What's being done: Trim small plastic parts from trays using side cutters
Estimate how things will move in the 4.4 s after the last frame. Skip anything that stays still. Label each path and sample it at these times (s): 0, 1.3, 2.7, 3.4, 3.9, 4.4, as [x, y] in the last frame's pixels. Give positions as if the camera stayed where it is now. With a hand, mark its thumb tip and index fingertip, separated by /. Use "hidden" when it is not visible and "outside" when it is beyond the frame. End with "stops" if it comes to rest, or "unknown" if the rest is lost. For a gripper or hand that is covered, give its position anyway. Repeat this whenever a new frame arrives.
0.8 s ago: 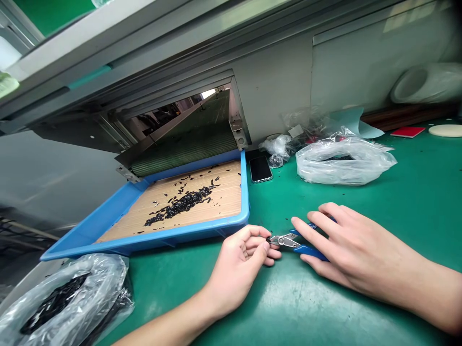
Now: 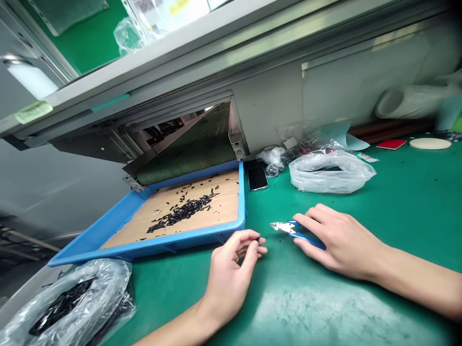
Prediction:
blue-handled side cutters: [296, 232] hidden hidden hidden [289, 251] [286, 253]
left hand: [263, 242]/[264, 240] [166, 197]/[162, 194] [171, 206]/[169, 203] unknown

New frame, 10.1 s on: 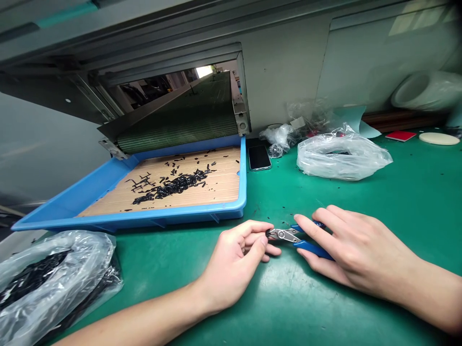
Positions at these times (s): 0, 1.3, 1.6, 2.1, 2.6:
blue-handled side cutters: [297, 238] [321, 187] [355, 153] [391, 133] outside
left hand: [273, 235]/[276, 231] [301, 177]/[302, 192] outside/[284, 312] [337, 255]/[289, 201] [419, 230]/[342, 180]
right hand: [304, 249]/[298, 222] [326, 196]/[320, 182] [357, 163]/[351, 151] [390, 144]/[389, 136] outside

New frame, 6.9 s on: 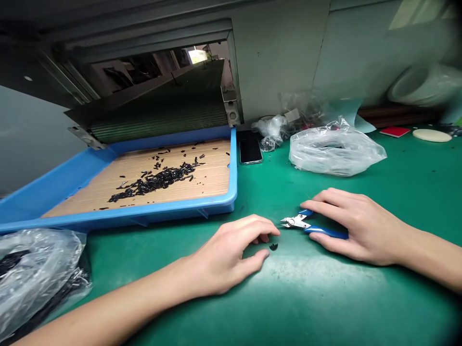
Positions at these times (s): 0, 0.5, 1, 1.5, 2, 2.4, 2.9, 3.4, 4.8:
blue-handled side cutters: [308, 225] [309, 245] [307, 246] [307, 248] [309, 253] [307, 229] [298, 221] [297, 220] [290, 257]
small black plastic part: [274, 247] [275, 247] [276, 248] [277, 247] [277, 246] [279, 222] [272, 217] [271, 212] [275, 215]
left hand: [267, 253]/[282, 239] [271, 252]/[274, 247] [273, 249]/[273, 251] [273, 249]/[275, 248] [268, 240]/[274, 238] [187, 154]/[193, 157] [188, 156]/[182, 155] [252, 250]/[260, 246] [252, 264]/[260, 256]
right hand: [314, 234]/[301, 209] [317, 256]/[302, 231] [314, 258]/[307, 239] [315, 260]/[308, 240] [314, 265]/[315, 244] [312, 240]/[310, 221] [305, 227]/[299, 209] [304, 234]/[301, 210] [298, 268]/[292, 244]

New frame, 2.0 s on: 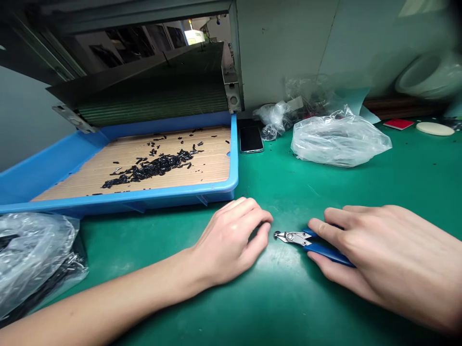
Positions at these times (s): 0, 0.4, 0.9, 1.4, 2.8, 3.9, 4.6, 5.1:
blue-handled side cutters: [309, 241] [307, 218] [299, 210] [298, 209] [290, 245] [289, 248] stops
small black plastic part: [276, 235] [279, 212] [272, 206] stops
left hand: [269, 228]/[274, 226] [185, 137]/[191, 142] [185, 143]/[179, 142] [253, 236]/[261, 233] [252, 251]/[260, 244] stops
right hand: [314, 252]/[315, 233] [312, 229]/[310, 211] [305, 216]/[300, 198] [305, 222]/[302, 199] [298, 254]/[292, 232] [298, 260]/[290, 232] [300, 260]/[290, 236] [294, 261]/[288, 237]

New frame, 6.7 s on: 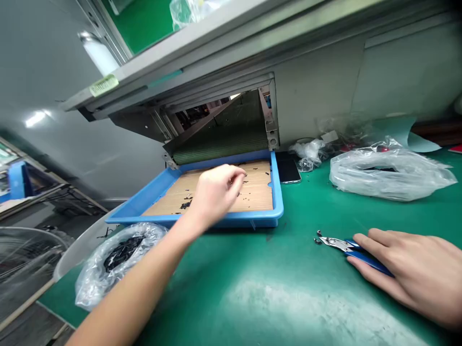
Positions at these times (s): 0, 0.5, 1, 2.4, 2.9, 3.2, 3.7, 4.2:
blue-handled side cutters: [348, 247] [337, 239] [340, 246] [328, 276] [328, 281] [329, 284] [333, 249] [330, 248]
left hand: [243, 180]/[246, 182] [233, 173]/[229, 171] [287, 233]/[297, 234] [293, 275]/[297, 271] [287, 273]/[302, 273] [287, 270]/[305, 268] [242, 172]/[238, 174] [243, 160]/[241, 162]
right hand: [353, 261]/[352, 241] [346, 254]/[339, 229] [348, 261]/[342, 242] [335, 290]/[330, 266] [334, 298]/[334, 277] [334, 295]/[347, 290] [342, 263]/[335, 242] [341, 258]/[334, 241]

